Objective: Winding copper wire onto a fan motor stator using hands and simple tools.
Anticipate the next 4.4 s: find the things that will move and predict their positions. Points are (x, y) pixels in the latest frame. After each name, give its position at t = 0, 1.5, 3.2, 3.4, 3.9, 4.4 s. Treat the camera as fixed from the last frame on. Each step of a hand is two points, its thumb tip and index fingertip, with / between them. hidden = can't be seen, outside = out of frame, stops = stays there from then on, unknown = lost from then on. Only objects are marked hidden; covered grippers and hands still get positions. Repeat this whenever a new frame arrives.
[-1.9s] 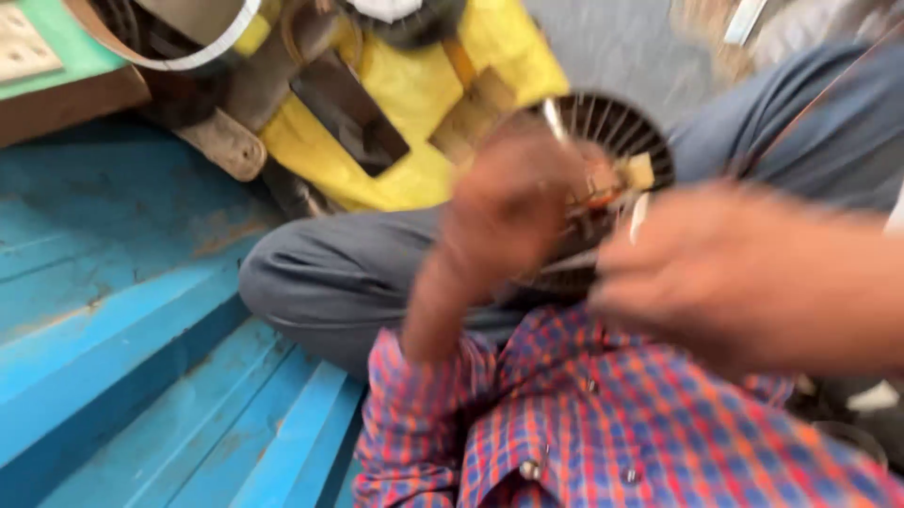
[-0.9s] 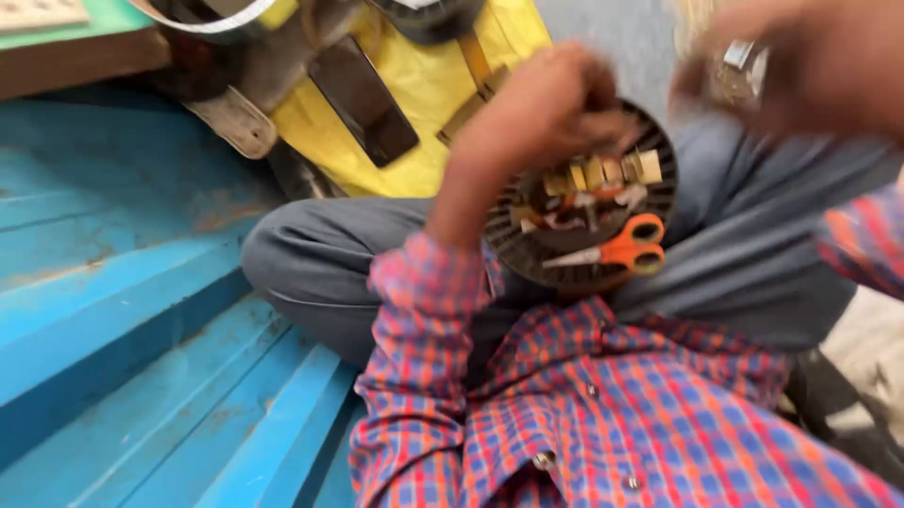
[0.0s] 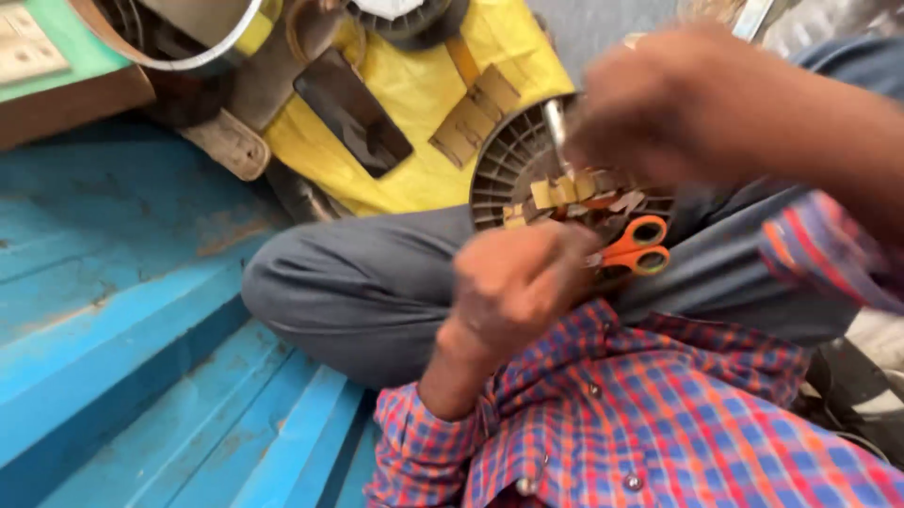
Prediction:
thin copper wire: hidden hidden hidden (568, 119) (747, 131) hidden
fan motor stator with metal shaft: (576, 190) (578, 180) (593, 174) (579, 182) (563, 173) (584, 191)
left hand: (608, 253)/(599, 236) (595, 111)/(578, 91) (616, 243)/(609, 216) (573, 220)/(563, 219) (555, 150)/(552, 134) (598, 107)/(573, 91)
right hand: (611, 159)/(606, 141) (681, 134)/(665, 120) unknown

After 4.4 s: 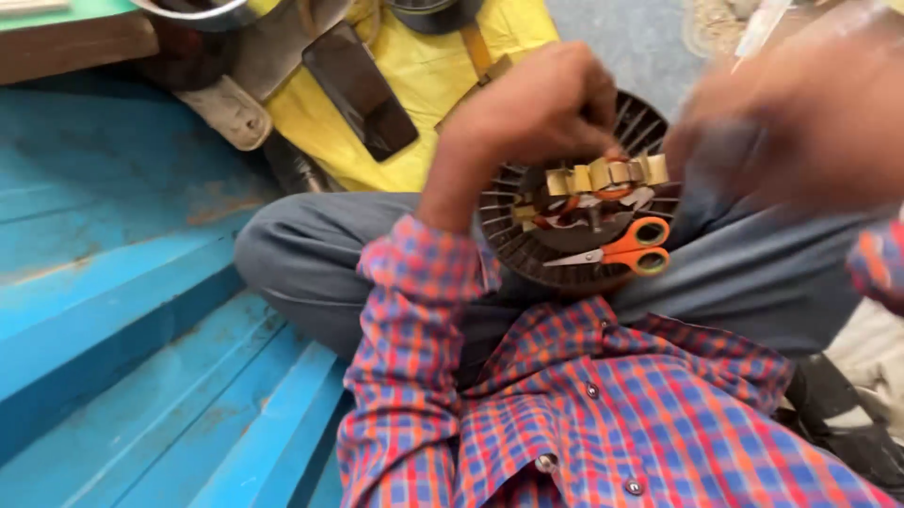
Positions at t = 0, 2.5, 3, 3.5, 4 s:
fan motor stator with metal shaft: (599, 178) (581, 166) (586, 155) (587, 170) (607, 143)
left hand: (618, 95)/(594, 77) (623, 87)/(590, 73) (580, 149)/(561, 142) (609, 225)/(604, 215) (574, 151)/(582, 135)

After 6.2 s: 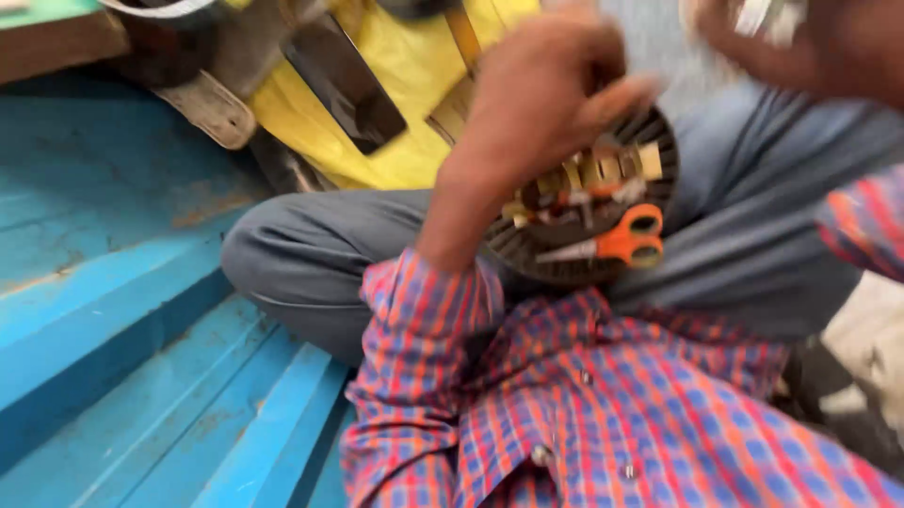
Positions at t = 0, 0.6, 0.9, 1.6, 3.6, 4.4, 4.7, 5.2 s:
fan motor stator with metal shaft: (590, 172) (586, 163) (621, 150) (610, 159) (607, 170) (608, 167) (620, 151) (605, 176)
left hand: (640, 90)/(612, 77) (631, 94)/(603, 81) (598, 186)/(619, 155) (605, 199)/(629, 178) (647, 93)/(617, 78) (615, 151)/(609, 132) (589, 176)/(576, 176) (642, 255)/(647, 238)

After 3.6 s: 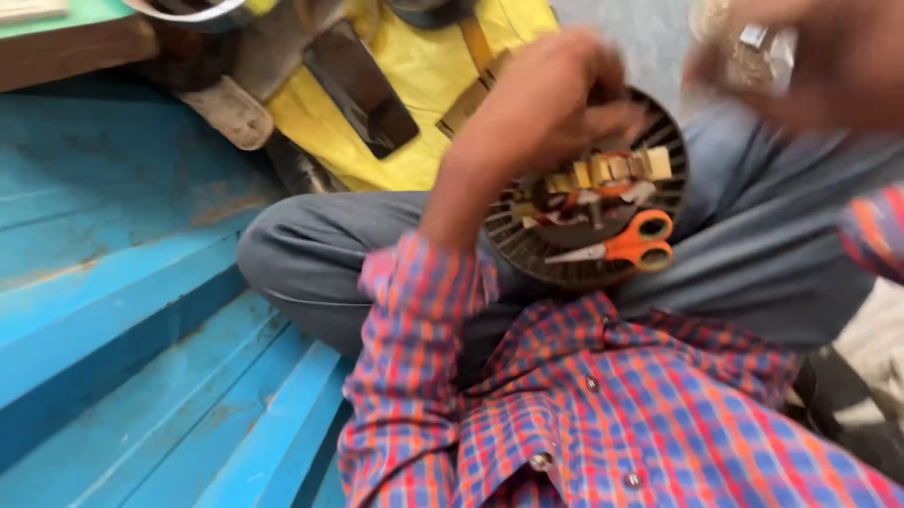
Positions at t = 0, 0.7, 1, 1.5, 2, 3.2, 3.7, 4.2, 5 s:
thin copper wire: hidden hidden (590, 100) hidden hidden (786, 113) hidden hidden (771, 126)
fan motor stator with metal shaft: (599, 172) (601, 169) (609, 152) (596, 177) (620, 154) (600, 161) (611, 155) (600, 161) (594, 169)
left hand: (637, 96)/(608, 81) (607, 153)/(602, 135) (579, 177)/(567, 176) (634, 254)/(638, 238) (613, 169)/(610, 145) (603, 147)/(600, 132) (623, 125)/(611, 100) (651, 40)/(623, 36) (595, 191)/(592, 173)
right hand: (713, 149)/(699, 147) (711, 226)/(670, 211) (612, 70)/(608, 56) (632, 140)/(609, 136) (663, 298)/(661, 281) (668, 291)/(670, 274) (726, 194)/(711, 187) (661, 109)/(660, 84) (661, 247)/(638, 231)

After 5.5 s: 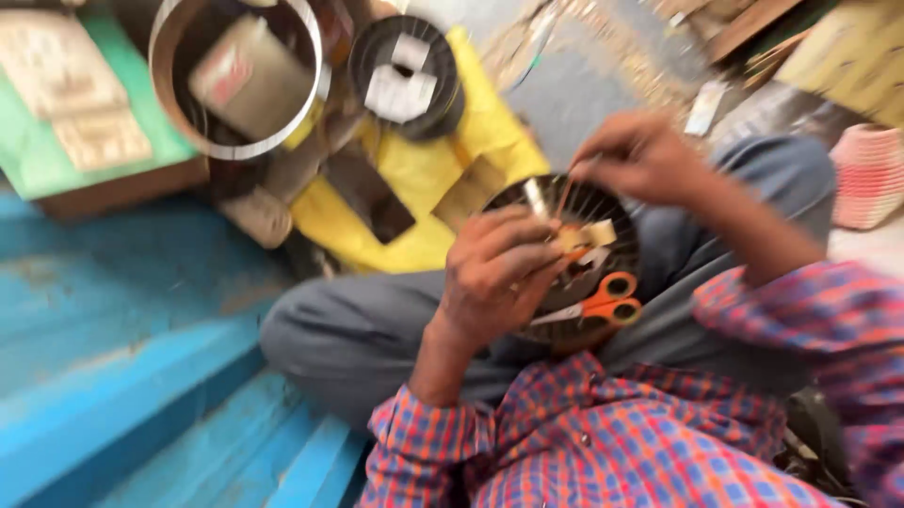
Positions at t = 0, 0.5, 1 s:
fan motor stator with metal shaft: (579, 240) (583, 215) (584, 200)
left hand: (563, 256)/(552, 239) (576, 223)/(557, 221) (580, 216)/(566, 191)
right hand: (580, 174)/(580, 166) (587, 151)/(583, 150) (600, 140)/(593, 139)

